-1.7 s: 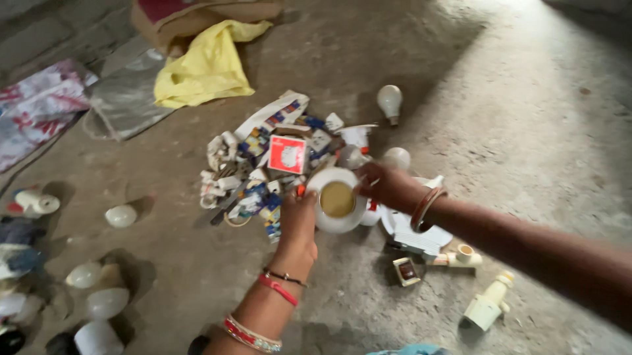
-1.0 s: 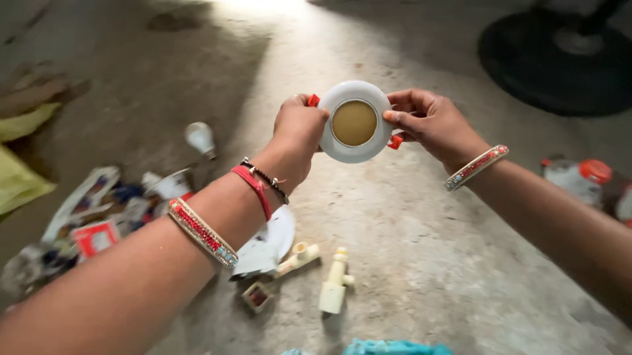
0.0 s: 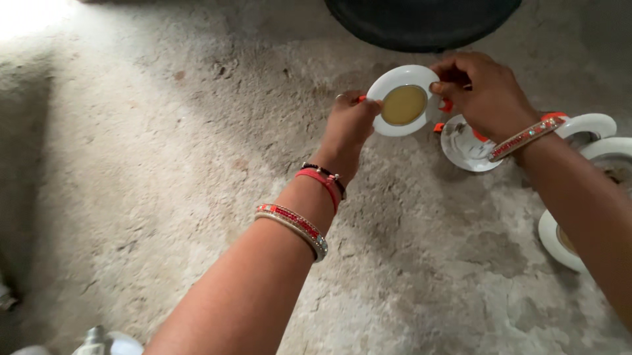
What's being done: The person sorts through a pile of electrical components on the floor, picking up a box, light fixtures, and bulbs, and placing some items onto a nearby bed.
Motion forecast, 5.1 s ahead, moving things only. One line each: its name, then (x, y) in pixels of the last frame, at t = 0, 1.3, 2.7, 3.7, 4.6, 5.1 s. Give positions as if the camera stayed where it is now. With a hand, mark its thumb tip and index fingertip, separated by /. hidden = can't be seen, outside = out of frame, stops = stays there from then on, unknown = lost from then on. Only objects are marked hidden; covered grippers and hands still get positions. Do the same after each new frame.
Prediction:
white downlight with yellow lens and orange clips: hidden hidden outside outside (331, 228) (558, 183)
left hand: (379, 102)/(375, 98) (306, 158)/(291, 128) outside outside (301, 192)/(293, 163) (493, 199)/(479, 167)
right hand: (433, 88)/(434, 75) (366, 98)/(361, 80) outside outside (380, 213)/(400, 138) (549, 204)/(587, 165)

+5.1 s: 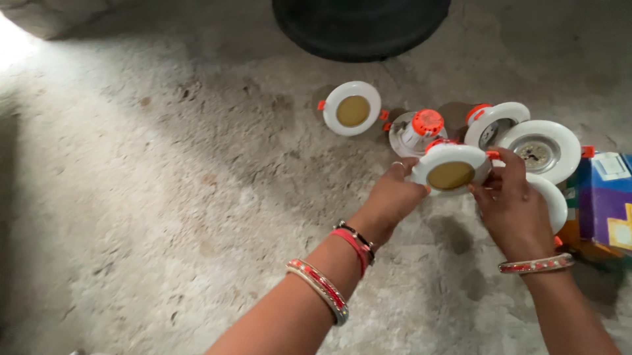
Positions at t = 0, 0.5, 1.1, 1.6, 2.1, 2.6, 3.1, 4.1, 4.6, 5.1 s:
white downlight with yellow lens and orange clips: (352, 109) (352, 109) (367, 105) (414, 129) (410, 126) hidden hidden hidden hidden hidden
white downlight with yellow lens and orange clips: (451, 172) (465, 169) stops
downlight housing with orange back cap: (419, 132) (419, 132) (414, 132) (449, 128) (453, 119) hidden hidden hidden hidden hidden
left hand: (425, 189)/(416, 162) (386, 151)/(377, 138) (356, 110)/(342, 90) (406, 127)/(399, 118) (391, 138)/(381, 126) (148, 220)/(156, 211) outside outside outside outside
right hand: (472, 188)/(497, 152) (488, 159)/(504, 127) (423, 133)/(416, 108) (463, 124)/(462, 105) (460, 112)/(463, 92) (282, 155)/(293, 140) (43, 351)/(36, 328) outside outside outside/(0, 353)

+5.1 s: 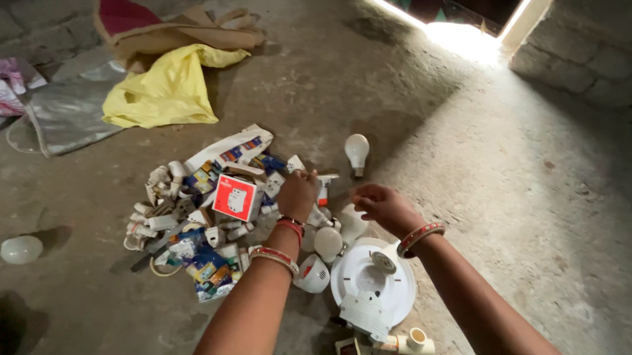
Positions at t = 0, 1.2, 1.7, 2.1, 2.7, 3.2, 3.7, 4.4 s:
white downlight with yellow lens and one orange clip: (321, 187) outside outside outside outside outside outside hidden
left hand: (313, 172)/(306, 177) (626, 258)/outside outside outside outside outside outside (603, 304)/(583, 290)
right hand: (358, 200)/(353, 193) outside outside outside outside outside outside outside

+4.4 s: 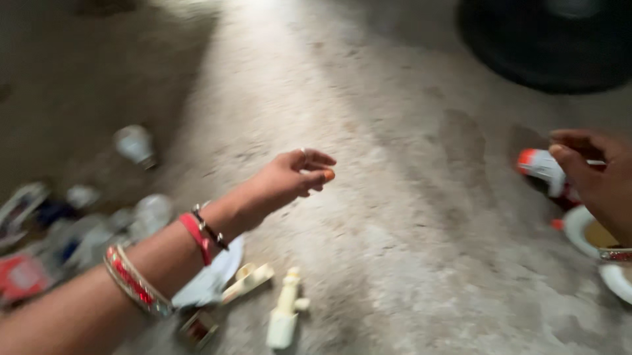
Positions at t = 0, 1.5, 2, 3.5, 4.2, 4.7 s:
white circuit breaker with black switch: (202, 288) (202, 288) (206, 282) (383, 104) (379, 88) (377, 99)
left hand: (331, 174)/(334, 166) (118, 261)/(125, 254) (192, 264)/(189, 266) (374, 145)/(369, 123) (319, 153)/(319, 137) (252, 227)/(260, 219)
right hand: (560, 150)/(564, 142) (196, 286)/(196, 252) (207, 289)/(216, 251) (382, 108)/(403, 96) (352, 118)/(361, 87) (274, 277)/(257, 267)

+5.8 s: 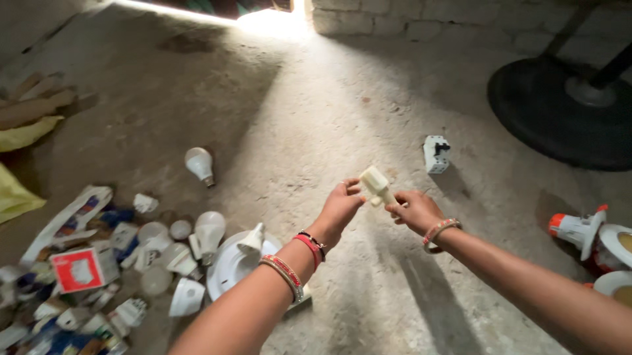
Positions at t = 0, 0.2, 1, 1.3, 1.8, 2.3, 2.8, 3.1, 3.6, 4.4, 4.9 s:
cream plastic valve tap: (378, 187) (391, 169) (406, 158) (389, 153) (389, 153) (389, 153) (389, 153) (389, 153) (392, 153) (409, 162) (411, 149)
cream plastic tee pipe fitting: (301, 296) (301, 296) (301, 296) (301, 296) (297, 296) (314, 261) (370, 169) (367, 160) (372, 160) (387, 160) (388, 156)
left hand: (364, 199)/(360, 182) (391, 193)/(387, 177) (400, 176)/(412, 179) (358, 187)/(367, 195) (296, 259)/(299, 263) (311, 249)/(304, 243) (372, 175)/(375, 171) (373, 170)/(381, 168) (381, 182)/(377, 163) (386, 189)/(388, 171) (382, 191)/(382, 163)
right hand: (386, 205)/(387, 203) (393, 188)/(395, 193) (414, 172)/(422, 167) (382, 192)/(382, 187) (301, 290)/(308, 272) (314, 277)/(321, 254) (373, 181)/(387, 175) (376, 174)/(384, 166) (391, 179)/(399, 164) (401, 181)/(415, 173) (394, 165)/(406, 152)

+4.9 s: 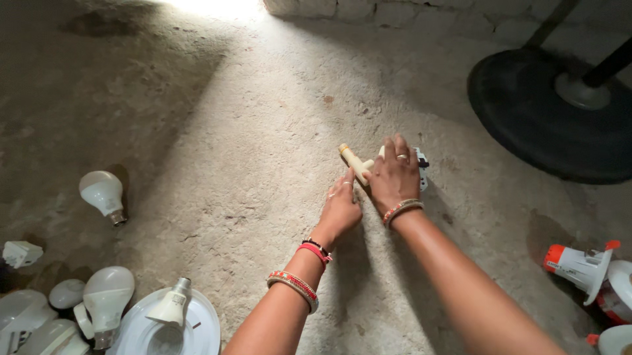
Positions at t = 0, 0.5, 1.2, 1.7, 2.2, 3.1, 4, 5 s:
cream plastic valve tap: (383, 154) (398, 166) stops
cream plastic tee pipe fitting: (355, 164) (351, 158) (369, 158) (366, 160) (354, 197) stops
white LED bulb body without dome: (170, 304) (170, 304) (170, 304) (170, 304) (170, 304) (170, 304) (189, 298) (201, 292)
left hand: (352, 202)/(349, 168) (362, 191)/(344, 162) (361, 195)/(351, 161) (346, 203)/(348, 167) (241, 233)/(244, 207) (90, 327)/(98, 318) outside (57, 342)/(41, 333)
right hand: (363, 173)/(377, 155) (359, 175)/(365, 162) (364, 170)/(375, 162) (366, 184)/(373, 167) (277, 217)/(280, 220) (179, 312)/(184, 290) (186, 319)/(186, 274) (189, 309)/(217, 259)

